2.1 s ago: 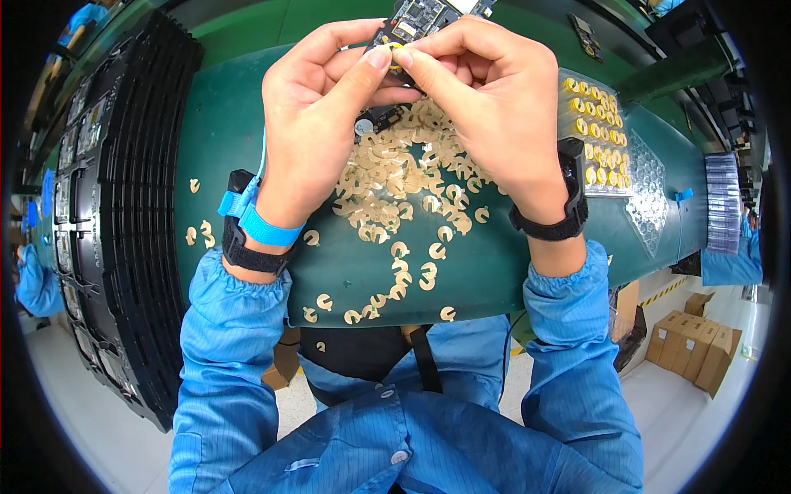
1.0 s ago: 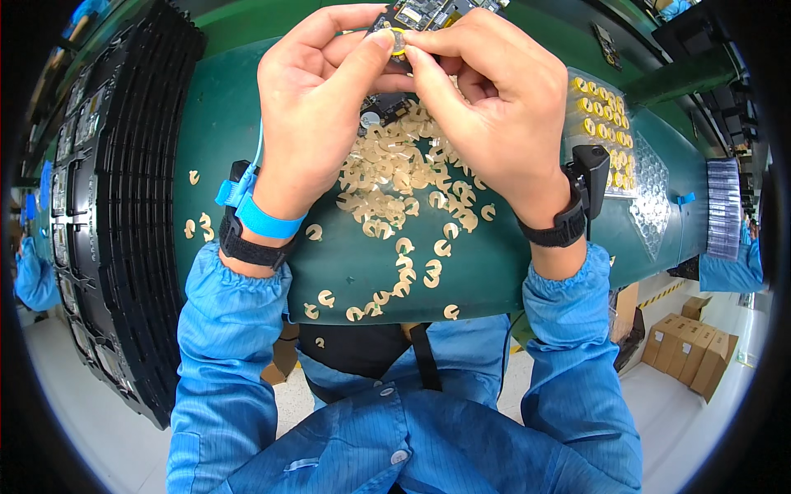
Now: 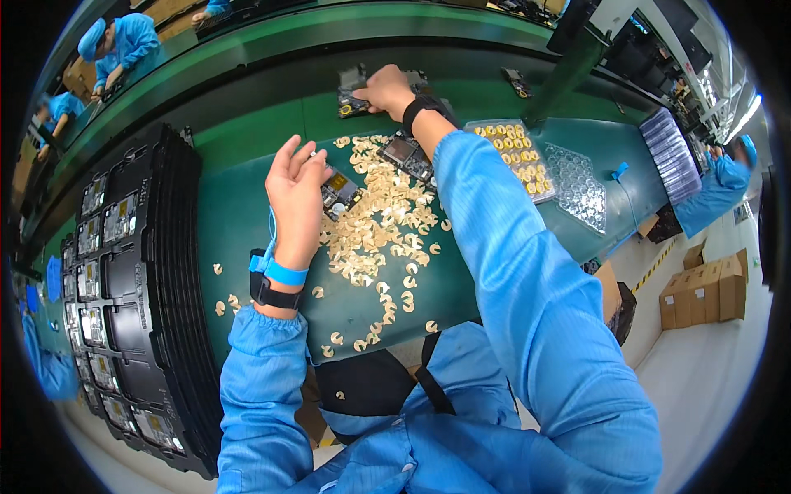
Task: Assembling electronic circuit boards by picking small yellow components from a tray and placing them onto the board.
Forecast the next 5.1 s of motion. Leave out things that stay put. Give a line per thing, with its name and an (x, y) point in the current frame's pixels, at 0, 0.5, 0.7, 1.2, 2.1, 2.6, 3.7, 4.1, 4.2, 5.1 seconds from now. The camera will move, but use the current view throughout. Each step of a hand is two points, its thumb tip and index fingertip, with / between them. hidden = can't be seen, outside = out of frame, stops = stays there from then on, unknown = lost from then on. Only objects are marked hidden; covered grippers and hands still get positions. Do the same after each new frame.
black circuit board: (355, 91) (380, 89) stops
black circuit board: (417, 82) (417, 92) (404, 83) (358, 127) (354, 137) (338, 122) (342, 134) (334, 134) (338, 134) (346, 137)
round yellow component: (346, 110) (379, 104) stops
round yellow component: hidden hidden hidden hidden (495, 143) (340, 155) (351, 156) (332, 153) (341, 154) (347, 161)
left hand: (313, 159)/(296, 141) (329, 166)/(335, 153) (337, 163)/(344, 159) (337, 159)/(349, 153) (345, 166)/(353, 161) (347, 164)/(356, 163) (347, 170)/(353, 163) (325, 158)/(335, 156) (331, 160)/(340, 157) (337, 166)/(347, 163)
right hand: (350, 97)/(363, 97) (420, 91)/(436, 80) (407, 85)/(417, 78) (465, 141)/(474, 140) (497, 153)/(497, 147) (356, 152)/(353, 149) (365, 172)/(366, 166) (374, 170)/(377, 165) (366, 169)/(370, 161) (362, 164)/(360, 154)

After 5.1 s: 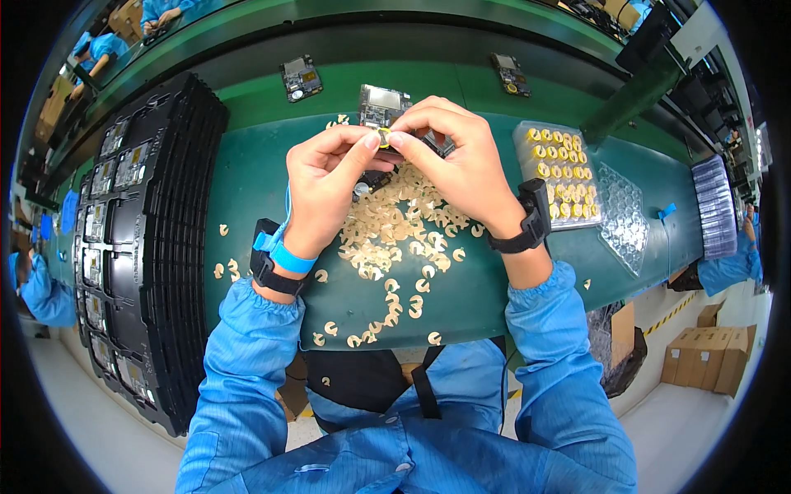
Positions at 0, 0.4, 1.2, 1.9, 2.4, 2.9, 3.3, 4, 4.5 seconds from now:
black circuit board: (384, 111) (396, 111) (405, 100) (410, 101) (412, 97) (410, 94) (411, 93) (408, 93) (397, 96)
round yellow component: (383, 138) (406, 118) (382, 141) (384, 143) (383, 143) (380, 137) (378, 136) (374, 139) (371, 139)
left hand: (371, 141)/(384, 140) (380, 144)/(384, 115) (369, 137)/(382, 114) (371, 139)/(385, 115) (379, 142)/(385, 112) (373, 138)/(378, 105) (372, 136)/(377, 103) (367, 133)/(373, 104) (362, 133)/(369, 105)
right hand: (399, 145)/(400, 133) (413, 126)/(414, 125) (399, 144)/(403, 141) (400, 146)/(405, 143) (400, 148)/(410, 148) (398, 145)/(401, 142) (397, 145)/(398, 139) (393, 145)/(385, 130) (396, 149)/(384, 135)

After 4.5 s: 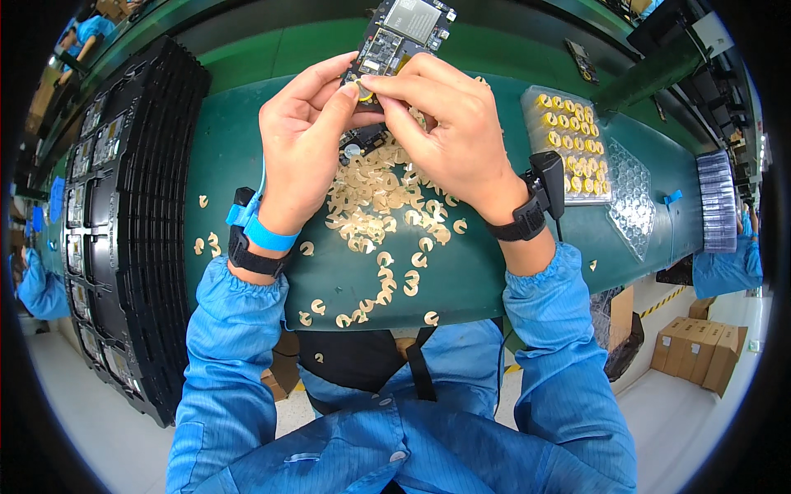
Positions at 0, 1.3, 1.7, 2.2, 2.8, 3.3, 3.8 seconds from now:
black circuit board: (395, 44) (523, 29) stops
black circuit board: (322, 24) (322, 24) (391, 1) (191, 7) (354, 10) (325, 39) (321, 33)
round yellow component: (363, 91) (522, 49) stops
round yellow component: hidden hidden hidden hidden hidden (560, 180) (573, 156)
left hand: (354, 87)/(363, 57) (363, 92)/(375, 83) (366, 93)/(379, 84) (373, 89)/(376, 84) (354, 81)/(365, 75) (336, 74)/(341, 61) (335, 78)/(333, 57)
right hand: (393, 105)/(379, 88) (512, 38)/(523, 34) (449, 45)/(465, 27) (400, 50)/(399, 42) (439, 103)/(450, 98) (568, 198)/(572, 181) (577, 162)/(577, 157)

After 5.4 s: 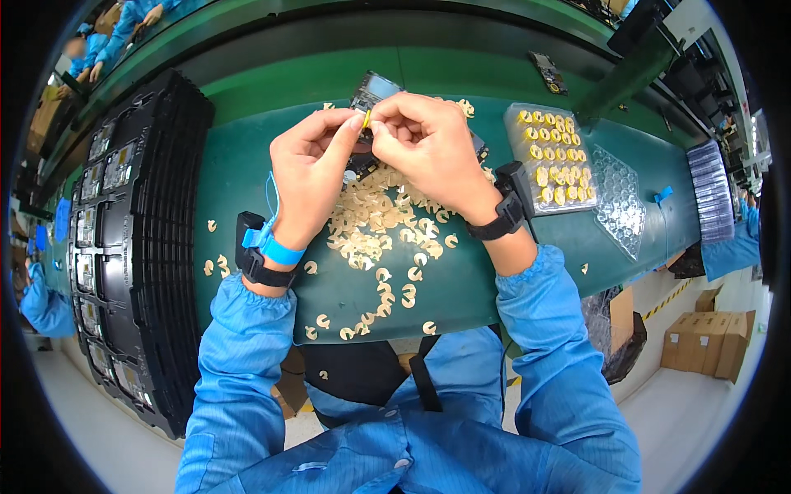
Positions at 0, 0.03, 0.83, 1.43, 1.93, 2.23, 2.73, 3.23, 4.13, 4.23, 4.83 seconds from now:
black circuit board: (374, 96) (377, 97) (369, 93) (380, 111) (377, 119) (379, 114) (380, 107) (387, 97) (397, 88) stops
round yellow component: (367, 120) (367, 120) (360, 113) (394, 86) (361, 117) (356, 119) (360, 123) (370, 116) (370, 126) stops
left hand: (357, 124)/(365, 118) (359, 124)/(368, 117) (347, 120)/(359, 116) (352, 128)/(365, 129) (345, 118)/(369, 122) (338, 113)/(363, 117) (351, 122)/(361, 122) (358, 122)/(374, 115) (353, 120)/(367, 112) (354, 119)/(368, 112) (364, 126)/(367, 111)
right hand: (375, 135)/(382, 133) (375, 136)/(382, 134) (378, 124)/(378, 108) (407, 99)/(408, 88) (384, 129)/(382, 114) (391, 140)/(377, 118) (381, 133)/(384, 119) (386, 120)/(389, 116) (385, 125)/(389, 126) (384, 127)/(389, 128) (384, 128)/(396, 131)

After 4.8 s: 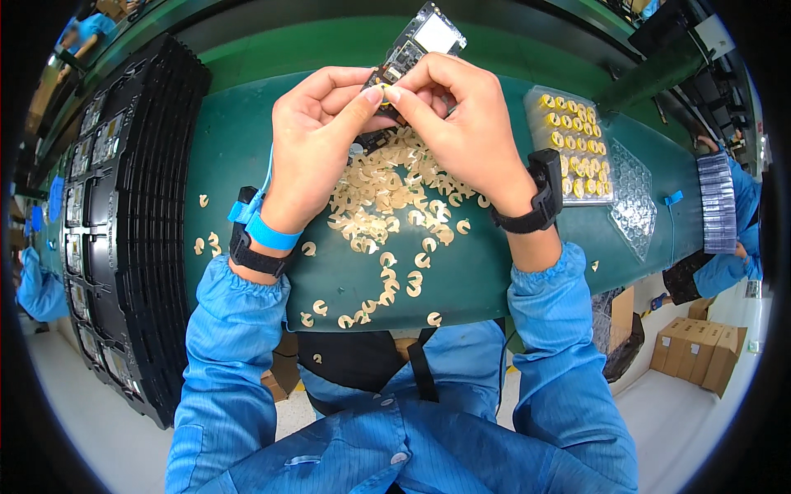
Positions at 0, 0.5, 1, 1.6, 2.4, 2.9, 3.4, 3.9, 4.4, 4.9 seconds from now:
black circuit board: (418, 54) (413, 53) (414, 50) (412, 49) (407, 48) (407, 47) (413, 49) (442, 36) (440, 14) (440, 14)
round yellow component: (383, 94) (378, 93) (375, 91) (372, 90) (372, 90) (363, 80) (368, 79) (407, 40) (441, 33) hidden
left hand: (377, 94)/(381, 79) (371, 93)/(375, 76) (367, 90)/(369, 75) (361, 89)/(368, 74) (363, 89)/(368, 73) (353, 85)/(359, 68) (360, 80)/(366, 63) (368, 96)/(368, 77) (335, 84)/(348, 75) (304, 66)/(314, 56)
right hand: (399, 98)/(413, 102) (396, 100)/(404, 100) (393, 105)/(401, 101) (392, 102)/(395, 92) (391, 102)/(394, 89) (412, 72)/(436, 74) (417, 72)/(438, 69) (444, 32)/(450, 32) (488, 323)/(485, 308) (604, 356)/(607, 354)

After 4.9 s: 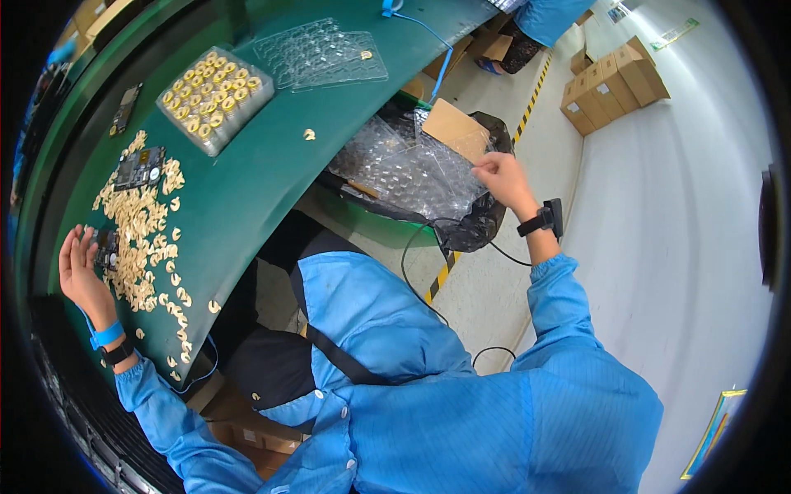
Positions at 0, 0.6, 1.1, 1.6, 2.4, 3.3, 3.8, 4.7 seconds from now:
empty clear plastic tray: (299, 53) (299, 53) (299, 53) (299, 53) (299, 53) (299, 53) (299, 53) (417, 5)
left hand: (72, 245)/(74, 232) (70, 247)/(69, 234) (50, 273)/(51, 250) (76, 267)/(76, 249) (84, 396)/(76, 378) (121, 445)/(112, 429) (120, 408)/(117, 394) (135, 421)/(132, 408)
right hand: (475, 174)/(479, 169) (433, 189)/(444, 158) (422, 222)/(415, 195) (430, 225)/(430, 202) (446, 193)/(444, 185) (377, 110)/(377, 87) (386, 103)/(393, 92) (473, 17)/(473, 16)

